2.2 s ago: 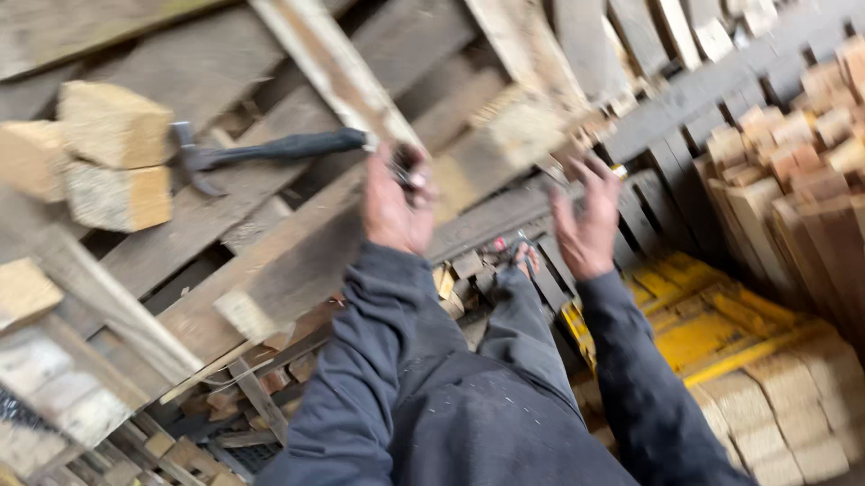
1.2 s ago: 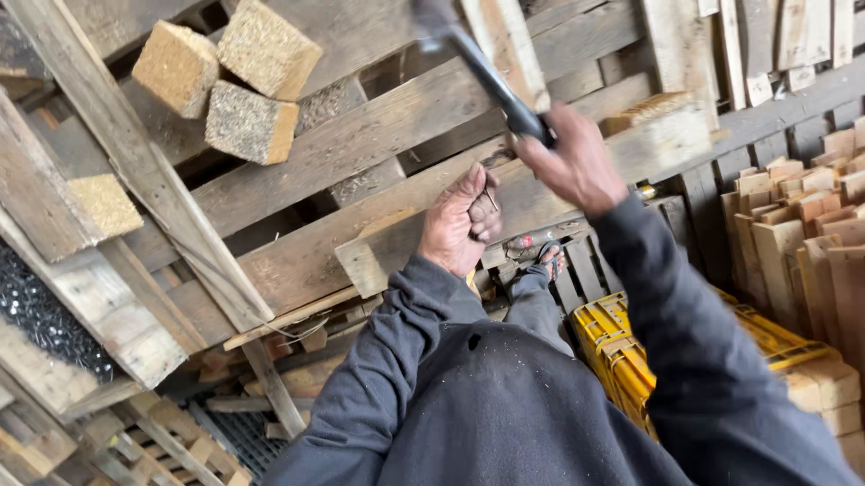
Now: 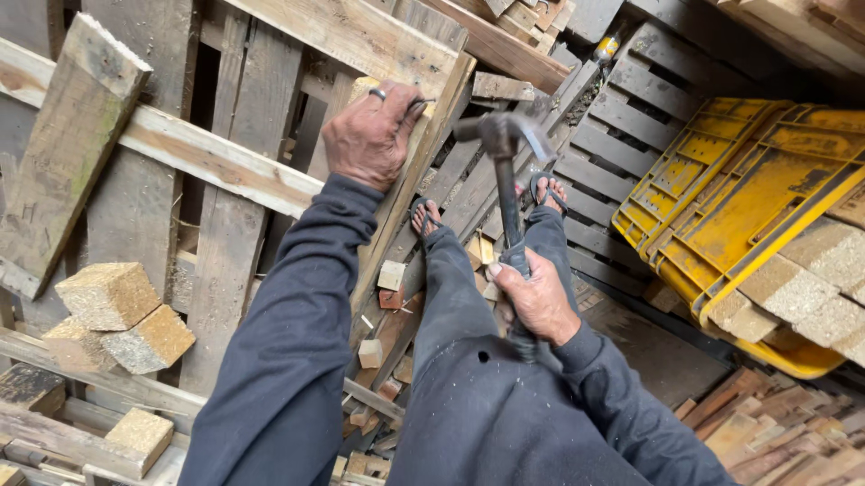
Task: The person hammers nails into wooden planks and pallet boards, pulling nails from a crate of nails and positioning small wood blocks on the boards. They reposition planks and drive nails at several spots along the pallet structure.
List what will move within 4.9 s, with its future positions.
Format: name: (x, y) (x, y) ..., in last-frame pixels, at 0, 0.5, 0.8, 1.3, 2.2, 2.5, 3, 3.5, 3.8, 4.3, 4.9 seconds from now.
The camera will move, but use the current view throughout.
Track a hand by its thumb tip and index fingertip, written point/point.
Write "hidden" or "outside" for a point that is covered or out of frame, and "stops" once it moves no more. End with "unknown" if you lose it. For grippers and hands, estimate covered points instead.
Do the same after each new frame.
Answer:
claw hammer with black grip: (511, 223) (487, 226) (502, 245) (506, 228) (478, 168) outside (604, 129) (494, 134) (472, 154) (466, 176) (474, 183)
handful of dark nails: (420, 103) (426, 101) (426, 97) (368, 95) (352, 98) (324, 101) (306, 99) (331, 102) (345, 104) (357, 155) (373, 129)
left hand: (424, 100)/(413, 94) (424, 103)/(418, 92) (421, 100)/(417, 90) (383, 88)/(382, 83) (355, 85)/(354, 73) (317, 80)/(331, 84) (301, 86)/(311, 82) (287, 87)/(312, 82) (316, 84)/(320, 79) (323, 137)/(331, 122) (393, 118)/(388, 113)
right hand: (494, 272)/(500, 278) (507, 230)/(512, 220) (527, 267)/(533, 231) (505, 289)/(506, 280) (482, 224)/(494, 229) (788, 242)/(719, 232) (598, 161)/(593, 181) (528, 203)/(540, 218) (498, 192)/(512, 209) (487, 215)/(498, 231) (498, 233)/(507, 238)

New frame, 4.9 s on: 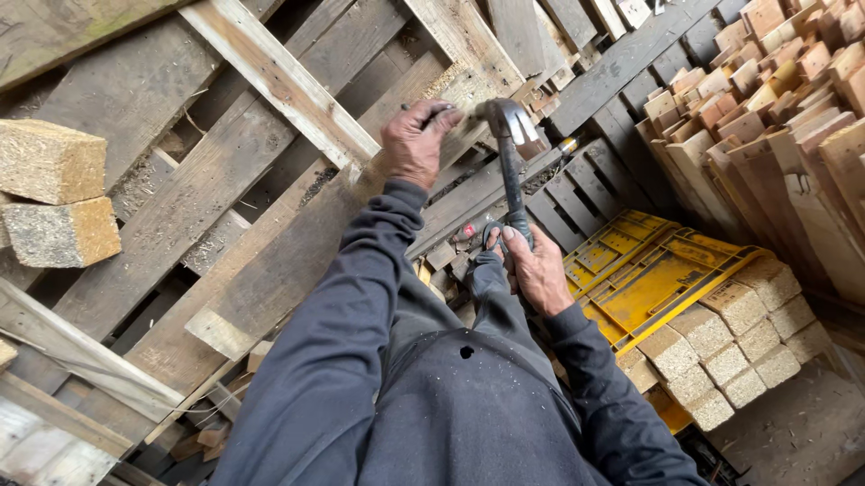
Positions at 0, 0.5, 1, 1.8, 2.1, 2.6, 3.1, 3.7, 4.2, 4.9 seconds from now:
claw hammer with black grip: (511, 182) (571, 171) (635, 151) (508, 187) (563, 161) (444, 190) (444, 177) (442, 149) (308, 68) hidden
handful of dark nails: (434, 116) (428, 107) hidden hidden hidden (377, 274) (285, 296) (286, 175) (264, 219) hidden
grey plank with a pale end: (341, 227) (341, 227) (341, 227) (341, 227) (341, 227) (341, 227) (341, 227) (341, 227) (341, 227) (354, 193)
left hand: (457, 114)/(450, 110) (458, 118)/(460, 97) (388, 79)/(369, 70) (394, 91)/(381, 71) (363, 94)/(361, 76) (349, 268)/(356, 259) (271, 297)/(283, 282) (298, 171)/(293, 170) (244, 205)/(244, 193) (348, 248)/(287, 196)
right hand: (508, 232)/(506, 243) (564, 234)/(549, 232) (600, 215)/(589, 236) (515, 219)/(520, 232) (532, 224)/(530, 239) (462, 245)/(471, 248) (460, 227)/(473, 238) (460, 201)/(484, 190) (398, 221)/(393, 213) (373, 214)/(344, 170)

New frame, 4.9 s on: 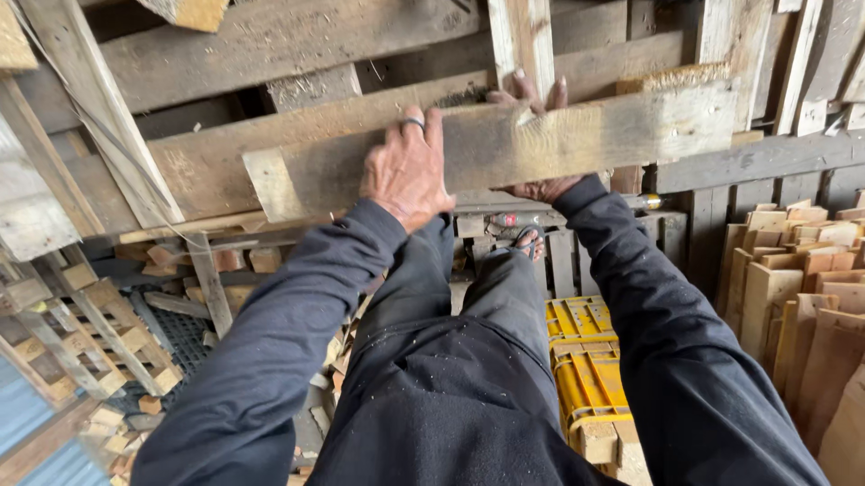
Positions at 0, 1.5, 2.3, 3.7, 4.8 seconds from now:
claw hammer with black grip: hidden outside (572, 159) (819, 413) (595, 213)
handful of dark nails: hidden (418, 121) (451, 141) (430, 94) (432, 96)
left hand: (446, 195)/(427, 104) (405, 88)/(421, 93) (480, 142)/(480, 137) (434, 103)/(433, 89) (437, 98)/(426, 82)
right hand: (486, 176)/(483, 111) (601, 16)/outside (549, 263)/(564, 252) (781, 483)/(727, 368) (560, 277)/(564, 278)

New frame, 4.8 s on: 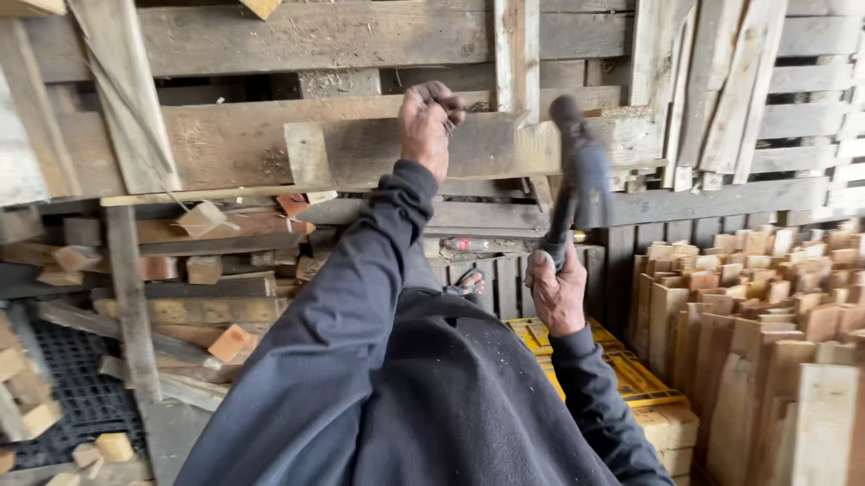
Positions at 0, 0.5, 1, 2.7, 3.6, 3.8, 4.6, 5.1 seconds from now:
claw hammer with black grip: (564, 203) (535, 218) (530, 220) (685, 196) outside (490, 2) outside outside
handful of dark nails: (443, 108) (409, 161) (460, 131) hidden hidden hidden hidden hidden
grey plank with a pale end: (473, 146) (473, 146) (473, 146) (473, 146) (473, 146) (473, 146) (491, 145) (506, 112)
left hand: (447, 111)/(441, 97) (411, 158)/(411, 154) (470, 136)/(469, 130) (442, 92)/(435, 98) (420, 100)/(414, 81) (324, 161)/(294, 140) (306, 151)/(314, 152) (318, 136)/(314, 137)
right hand: (537, 251)/(537, 256) (519, 258)/(519, 264) (513, 262)/(515, 269) (640, 221)/(625, 219) (522, 50)/(544, 41) (500, 45)/(513, 28) (387, 179)/(395, 120) (377, 166)/(374, 146)

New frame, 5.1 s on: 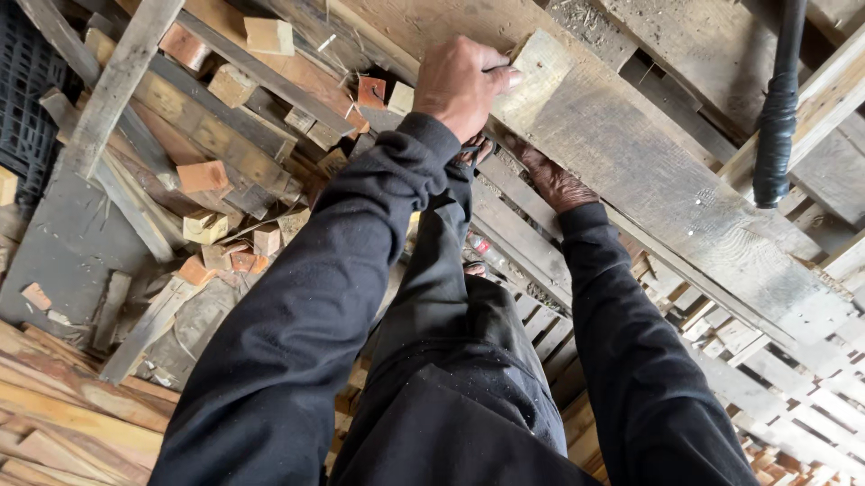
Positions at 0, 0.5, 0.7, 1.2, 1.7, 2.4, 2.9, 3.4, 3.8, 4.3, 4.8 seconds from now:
claw hammer with black grip: (785, 74) (785, 74) (785, 74) (785, 74) (785, 74) (785, 74) (785, 74) (785, 74) (785, 74) (785, 74) (746, 105)
left hand: (512, 76)/(501, 72) (519, 63)/(509, 38) (521, 60)/(514, 28) (521, 63)/(512, 48) (517, 68)/(528, 30) outside outside outside outside outside outside
right hand: (522, 149)/(531, 126) (525, 139)/(521, 126) (523, 135)/(522, 114) (511, 146)/(522, 119) (516, 153)/(520, 123) (494, 208)/(484, 178) outside outside outside outside (761, 18)/outside

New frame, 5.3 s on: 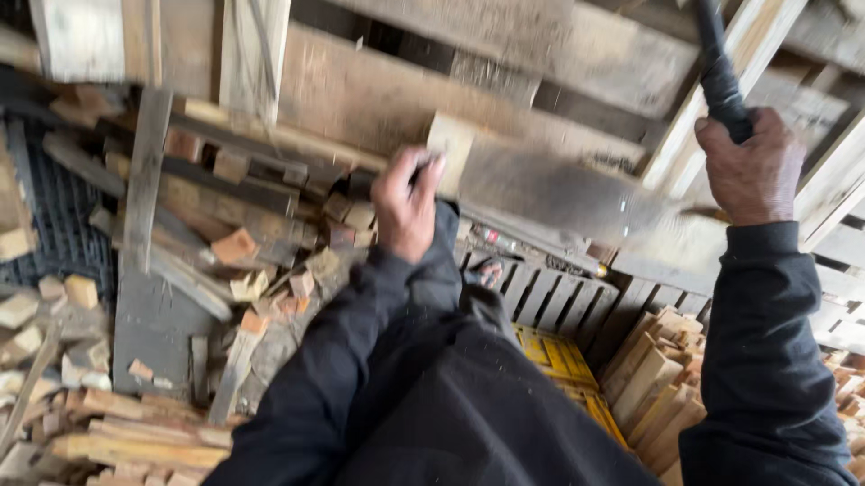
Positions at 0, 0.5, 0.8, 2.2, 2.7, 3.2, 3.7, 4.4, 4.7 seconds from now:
claw hammer with black grip: (716, 61) (547, 221) (568, 222) (744, 180) (593, 168) (564, 191) (785, 172) (663, 182) outside
small bunch of dark nails: (423, 169) (456, 144) (469, 147) hidden hidden (451, 130) hidden hidden hidden
left hand: (435, 162)/(433, 160) (465, 142)/(463, 139) (469, 146)/(471, 136) (389, 69)/(396, 64) (397, 79)/(368, 54) (461, 129)/(459, 115) (419, 106)/(412, 85) (398, 108)/(394, 97) (392, 104)/(392, 93)
right hand: (709, 133)/(731, 141) (533, 307)/(540, 293) (544, 307)/(548, 294) (654, 275)/(642, 261) (562, 263)/(561, 265) (551, 267)/(551, 266) (647, 308)/(608, 280) (583, 228)/(574, 225) outside/(758, 239)

